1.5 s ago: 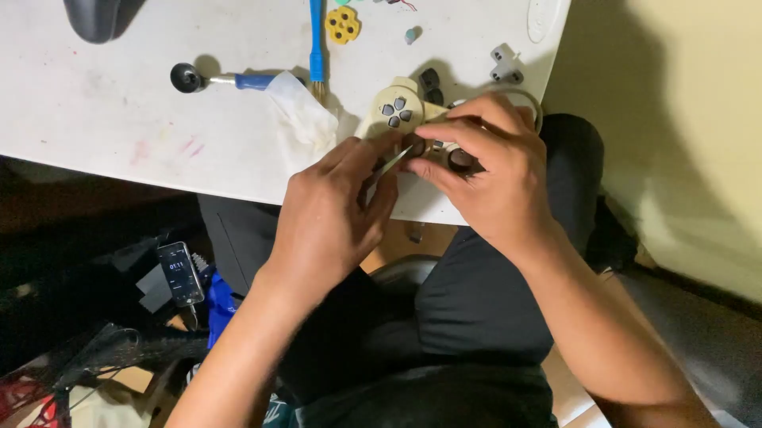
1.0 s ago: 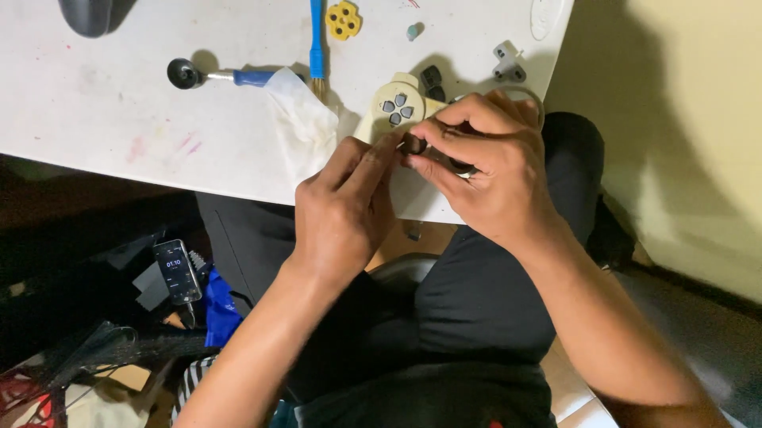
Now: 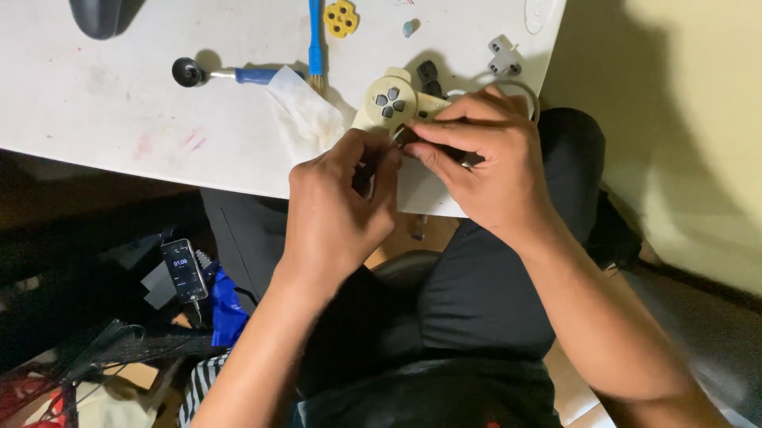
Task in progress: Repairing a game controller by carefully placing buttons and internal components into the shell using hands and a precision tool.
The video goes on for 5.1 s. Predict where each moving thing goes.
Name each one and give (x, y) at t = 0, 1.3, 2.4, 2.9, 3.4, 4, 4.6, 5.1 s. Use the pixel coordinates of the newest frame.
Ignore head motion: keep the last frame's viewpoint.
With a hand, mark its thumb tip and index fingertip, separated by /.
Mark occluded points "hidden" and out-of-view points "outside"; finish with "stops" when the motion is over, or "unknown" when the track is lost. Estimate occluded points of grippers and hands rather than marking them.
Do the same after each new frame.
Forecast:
cream game controller: (425, 122) (417, 121) (423, 147) (423, 149) (422, 152) (419, 148) (425, 152) (418, 154)
metal tweezers: (391, 143) (394, 144) (380, 136) (384, 159) (380, 155) (397, 119) (405, 129) (394, 135)
left hand: (389, 161)/(392, 154) (394, 153)/(384, 182) (375, 137)/(375, 136) (391, 166)/(384, 166) (383, 169)/(384, 166) (383, 118)/(392, 113) (393, 139)/(379, 160) (401, 142)/(400, 143)
right hand: (404, 145)/(410, 125) (409, 134)/(398, 113) (397, 141)/(379, 117) (411, 124)/(388, 118) (399, 146)/(385, 119) (407, 141)/(398, 111) (411, 117)/(406, 104) (407, 127)/(409, 104)

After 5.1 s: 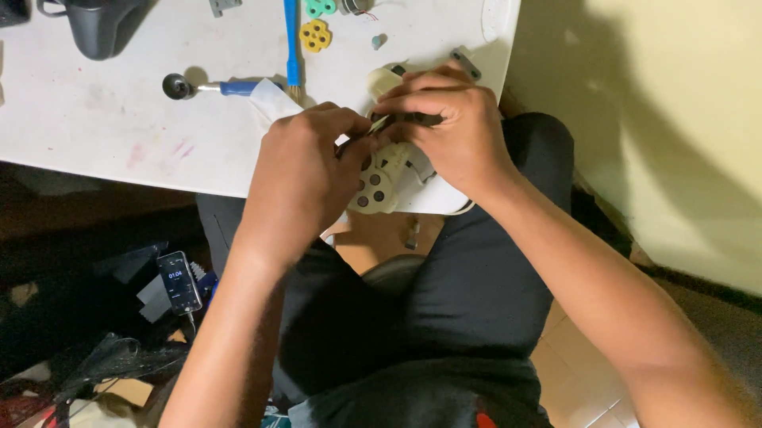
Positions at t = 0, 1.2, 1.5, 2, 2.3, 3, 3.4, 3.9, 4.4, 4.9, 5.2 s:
metal tweezers: (363, 134) (341, 136) (337, 136) (366, 120) (358, 128) (352, 117) (360, 123) (360, 124) (368, 131) stops
left hand: (369, 140)/(370, 142) (350, 148)/(357, 144) (352, 146)/(357, 146) (343, 131)/(349, 131) (355, 132)/(350, 141) (357, 133)/(360, 135) (362, 131)/(358, 139) (357, 136)/(349, 149) (366, 143)/(366, 141) (363, 136)/(351, 156) (353, 146)/(354, 164)
right hand: (377, 128)/(377, 107) (383, 142)/(378, 116) (380, 142)/(368, 115) (373, 140)/(374, 114) (381, 132)/(375, 115) (374, 136)/(381, 116) (374, 137)/(382, 114) (382, 141)/(385, 116) (378, 144)/(383, 120) (368, 141)/(380, 119) (371, 144)/(384, 121)

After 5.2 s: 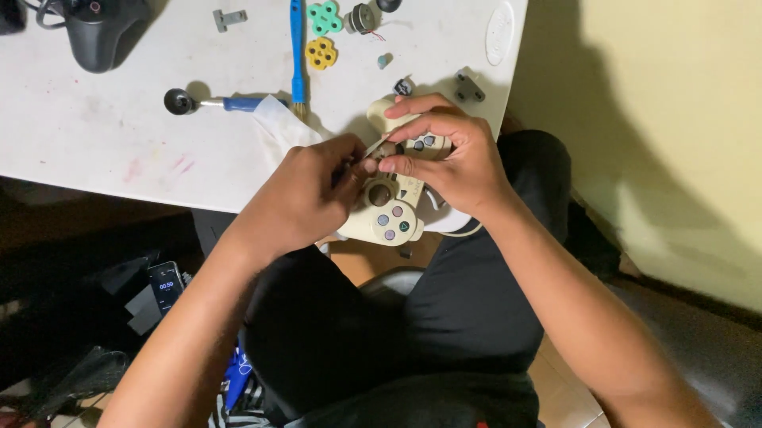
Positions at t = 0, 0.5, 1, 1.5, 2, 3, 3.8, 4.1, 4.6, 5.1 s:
cream game controller: (405, 181) (404, 178) (406, 178) (407, 175) (411, 174) (408, 174) (398, 180) (408, 166) stops
metal tweezers: (371, 150) (381, 145) (379, 150) (379, 148) (376, 143) (375, 156) (364, 190) (336, 170) (379, 156) (374, 158)
brown rubber thumbstick cap: (387, 150) (389, 144) (391, 144) (392, 141) (390, 137) (389, 140) (389, 161) (406, 145) (415, 144) (408, 141)
left hand: (358, 167)/(359, 185) (347, 175)/(360, 166) (359, 171)/(362, 179) (361, 166)/(365, 176) (362, 162)/(368, 174) (362, 173)/(370, 161) (365, 207)/(357, 212) (382, 209)/(352, 189) (424, 189)/(379, 182) (413, 184)/(376, 185)
right hand: (376, 165)/(389, 142) (381, 160)/(388, 131) (383, 159)/(387, 131) (384, 155)/(387, 121) (384, 152)/(396, 135) (389, 150)/(396, 137) (394, 159)/(389, 164) (402, 148)/(415, 149) (417, 144)/(427, 148) (413, 136)/(408, 146)

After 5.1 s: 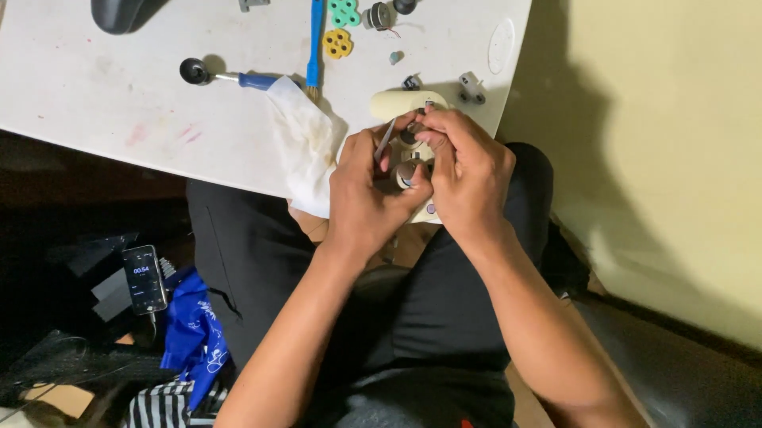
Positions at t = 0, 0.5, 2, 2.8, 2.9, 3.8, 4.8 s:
metal tweezers: (383, 143) (376, 145) (415, 123) (330, 138) (327, 131) (334, 50) (353, 39)
brown rubber thumbstick cap: (419, 127) (417, 124) (438, 127) (437, 143) (445, 126) (447, 102) (434, 47)
curved brown rubber scrap: hidden hidden hidden (392, 148) (384, 134) (364, 78) (412, 49)
left hand: (418, 171)/(384, 168) (410, 171)/(376, 170) (408, 148)/(394, 152) (389, 150)/(353, 174) (381, 136)/(350, 164) (349, 98)/(323, 91) (367, 46)/(369, 41)
right hand: (424, 123)/(418, 132) (418, 109)/(416, 115) (434, 132)/(441, 130) (440, 147)/(444, 143) (453, 130)/(450, 127) (443, 113)/(459, 99) (389, 137)/(422, 119)

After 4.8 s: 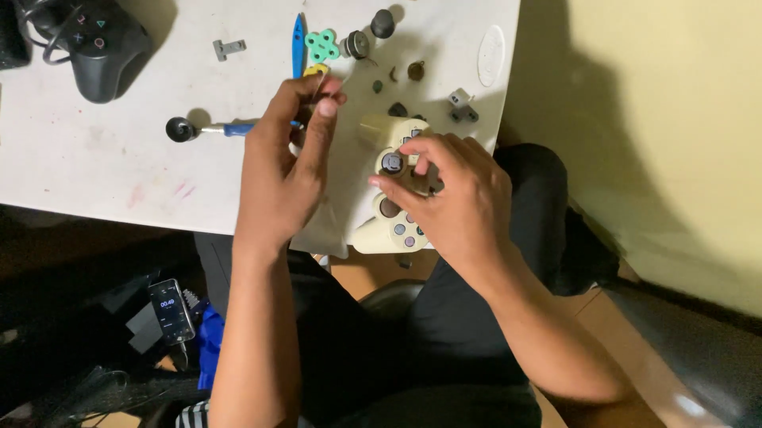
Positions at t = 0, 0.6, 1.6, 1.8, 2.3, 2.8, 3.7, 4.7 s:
metal tweezers: (318, 93) (356, 190) (366, 177) (339, 174) (359, 160) (358, 159) (378, 150) (336, 163)
left hand: (330, 102)/(338, 87) (353, 200)/(360, 185) (366, 188)/(368, 176) (343, 181)/(342, 169) (353, 163)/(328, 172) (354, 160)/(350, 158) (347, 156)/(353, 171) (356, 164)/(352, 163)
right hand: (373, 177)/(404, 157) (395, 178)/(405, 164) (387, 167)/(392, 155) (388, 167)/(390, 160) (377, 170)/(385, 154) (378, 171)/(389, 155) (381, 171)/(405, 162) (388, 170)/(385, 147)

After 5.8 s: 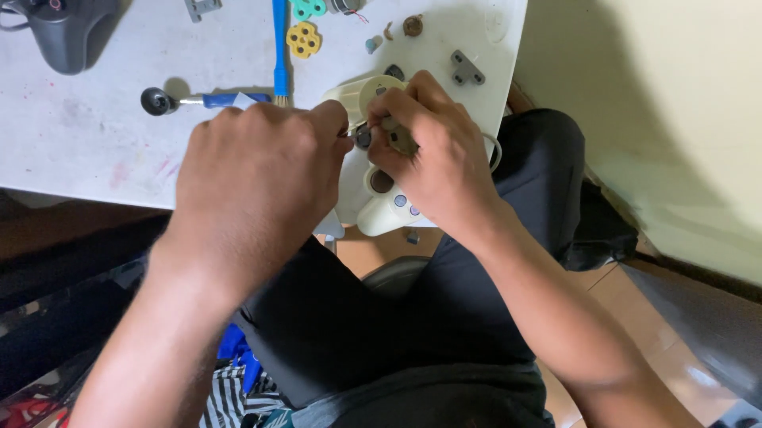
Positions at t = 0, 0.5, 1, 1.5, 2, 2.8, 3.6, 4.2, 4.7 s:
metal tweezers: (355, 127) (328, 131) (339, 128) (337, 130) (343, 127) (321, 128) (306, 163) (312, 107) (322, 126)
tiny rubber sliver: hidden (362, 115) (377, 139) (366, 110) (421, 30) hidden (431, 54) stops
left hand: (328, 135)/(307, 159) (382, 152)/(362, 123) (369, 142)/(361, 129) (373, 149)/(358, 140) (375, 148)/(367, 139) (321, 147)/(318, 118) (352, 239)/(309, 126) (335, 114)/(350, 99) (332, 123)/(356, 119)
right hand: (377, 131)/(379, 122) (384, 122)/(382, 119) (375, 127)/(367, 121) (368, 93)/(368, 100) (420, 34)/(442, 38) (385, 126)/(392, 102) (376, 136)/(381, 124) (373, 139)/(381, 113) (381, 141)/(380, 120)

